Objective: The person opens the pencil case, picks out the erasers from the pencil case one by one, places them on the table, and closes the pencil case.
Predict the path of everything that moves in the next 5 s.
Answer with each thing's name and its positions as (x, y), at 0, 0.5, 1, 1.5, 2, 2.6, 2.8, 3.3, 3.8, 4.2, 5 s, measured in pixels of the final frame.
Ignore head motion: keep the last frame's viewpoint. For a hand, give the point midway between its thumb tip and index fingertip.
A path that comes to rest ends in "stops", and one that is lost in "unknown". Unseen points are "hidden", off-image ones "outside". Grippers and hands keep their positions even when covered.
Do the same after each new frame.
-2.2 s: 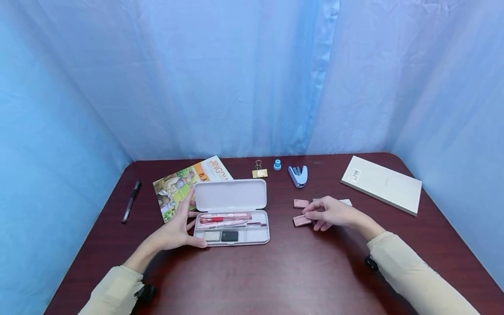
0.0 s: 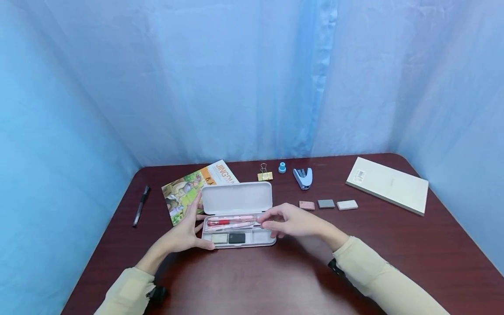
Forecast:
black eraser: (237, 238) (237, 238) (235, 239) (235, 238) (234, 238) (234, 239) (234, 239) (233, 239) (243, 233) (261, 217) (331, 216)
right hand: (265, 223) (249, 232) (246, 233) (245, 233) (244, 234) (242, 240) (242, 240) (242, 241) (251, 231) (269, 216) (336, 210)

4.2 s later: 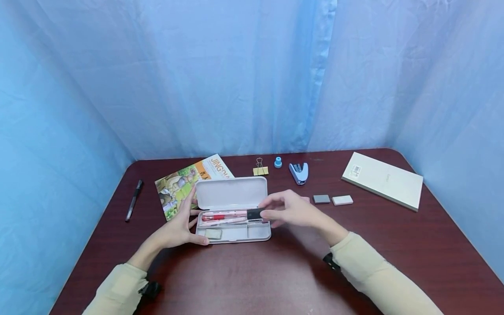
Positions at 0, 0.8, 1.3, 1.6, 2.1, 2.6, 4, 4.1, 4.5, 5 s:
black eraser: (256, 214) (326, 212) (327, 222) stops
right hand: (264, 212) (331, 206) (333, 214) (330, 216) (332, 216) (331, 218) (260, 215) (250, 220) (228, 231) (223, 236)

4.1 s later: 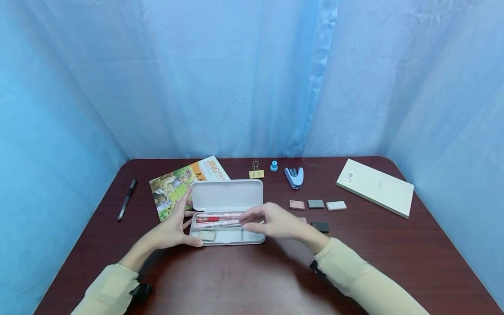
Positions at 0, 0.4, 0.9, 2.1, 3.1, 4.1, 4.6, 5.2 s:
off-white eraser: (207, 235) (207, 235) (207, 235) (204, 236) (205, 237) (279, 208) (337, 210) (342, 222)
right hand: (245, 223) (223, 233) (217, 238) (213, 235) (213, 237) (288, 209) (342, 209) (346, 216)

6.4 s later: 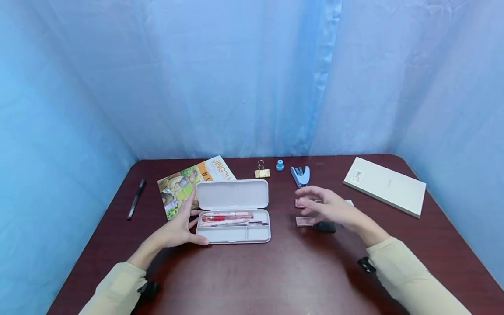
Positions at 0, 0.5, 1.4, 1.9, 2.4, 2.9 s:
left hand: (208, 210) (208, 212) (210, 215) (210, 220) stops
right hand: (301, 198) (273, 190) (272, 190) (266, 208) (267, 216) (267, 217)

